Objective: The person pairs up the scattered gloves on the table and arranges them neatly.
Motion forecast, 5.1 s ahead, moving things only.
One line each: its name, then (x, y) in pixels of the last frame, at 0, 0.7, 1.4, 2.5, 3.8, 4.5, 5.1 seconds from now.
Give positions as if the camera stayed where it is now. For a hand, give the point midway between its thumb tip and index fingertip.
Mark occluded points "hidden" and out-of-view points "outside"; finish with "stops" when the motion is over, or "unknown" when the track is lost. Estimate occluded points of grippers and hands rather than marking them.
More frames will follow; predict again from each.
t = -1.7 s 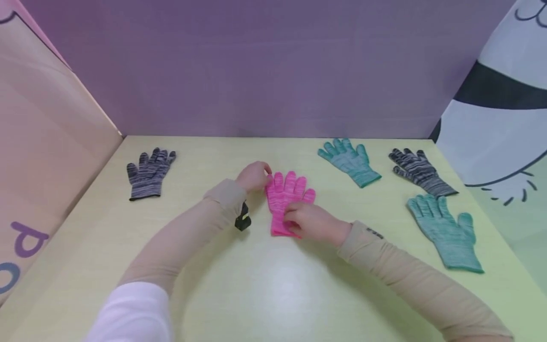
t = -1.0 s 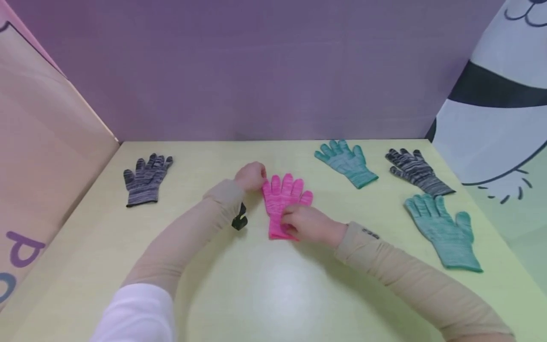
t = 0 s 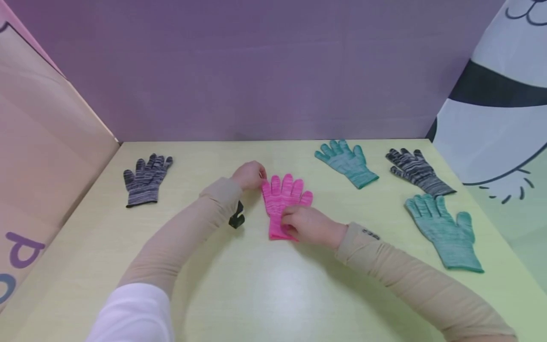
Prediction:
left hand: (267, 182) (265, 182) (269, 187) (268, 182) (279, 180) (280, 180) (275, 174)

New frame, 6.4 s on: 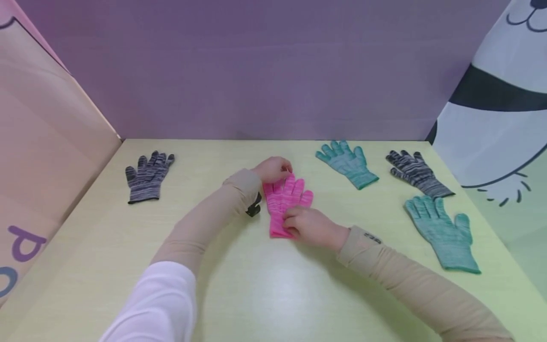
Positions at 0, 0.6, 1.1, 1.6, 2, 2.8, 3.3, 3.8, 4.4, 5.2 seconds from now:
left hand: (292, 174) (290, 178) (290, 180) (290, 174) (291, 175) (291, 173) (286, 180) (282, 215) (282, 223) (281, 222)
right hand: (287, 229) (287, 230) (287, 230) (287, 230) (288, 230) (287, 229) (289, 229) (290, 230) (291, 225) (305, 182)

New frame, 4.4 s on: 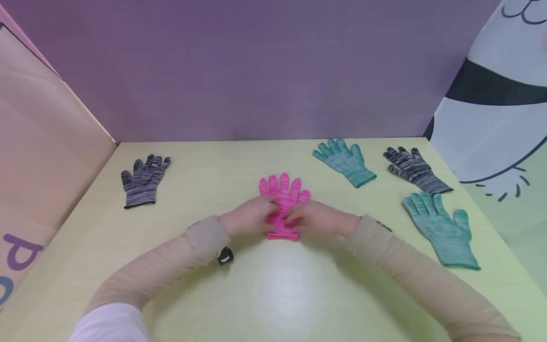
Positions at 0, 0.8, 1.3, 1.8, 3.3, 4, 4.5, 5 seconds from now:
right hand: (289, 226) (303, 182) (300, 182) (299, 183) (307, 174) (308, 194) stops

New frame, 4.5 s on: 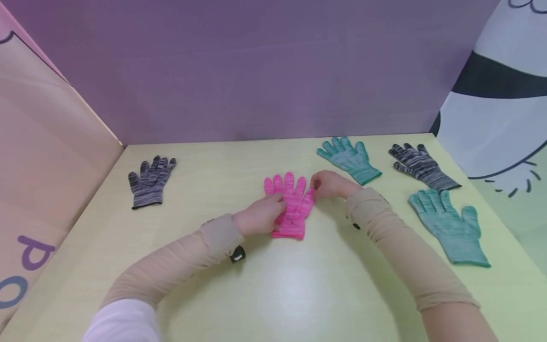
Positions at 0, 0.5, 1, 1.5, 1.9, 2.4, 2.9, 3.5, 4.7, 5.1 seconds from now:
left hand: (282, 223) (283, 223) (283, 223) (283, 223) (283, 223) (283, 223) (281, 222) (282, 225) (193, 193) (159, 197)
right hand: (314, 194) (314, 192) (313, 190) (313, 190) (320, 186) (336, 199) (369, 214) (374, 216) stops

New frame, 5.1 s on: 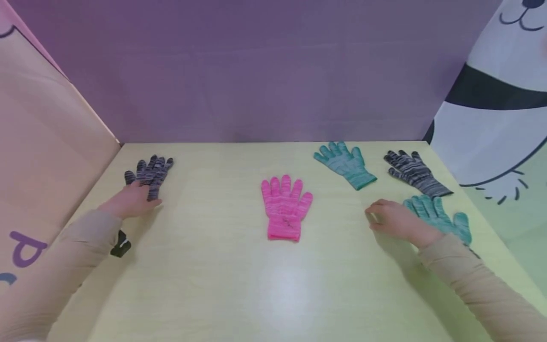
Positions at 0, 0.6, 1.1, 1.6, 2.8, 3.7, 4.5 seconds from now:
black and grey striped glove: (147, 180) (148, 179) (149, 176) (158, 163) (287, 152) (341, 210) (341, 224)
left hand: (156, 195) (153, 197) (144, 194) (145, 167) (275, 146) (352, 226) (354, 264)
right hand: (369, 219) (369, 220) (369, 219) (369, 219) (370, 220) (383, 212) (382, 212)

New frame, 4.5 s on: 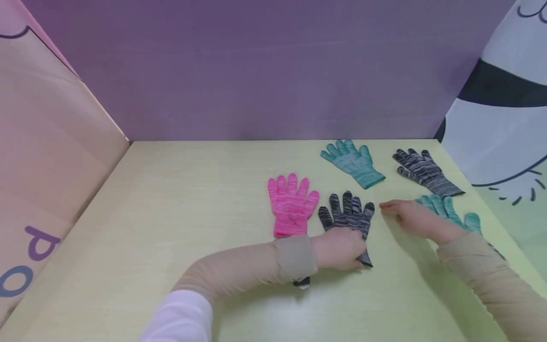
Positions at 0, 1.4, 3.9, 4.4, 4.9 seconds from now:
left hand: (360, 264) (349, 239) stops

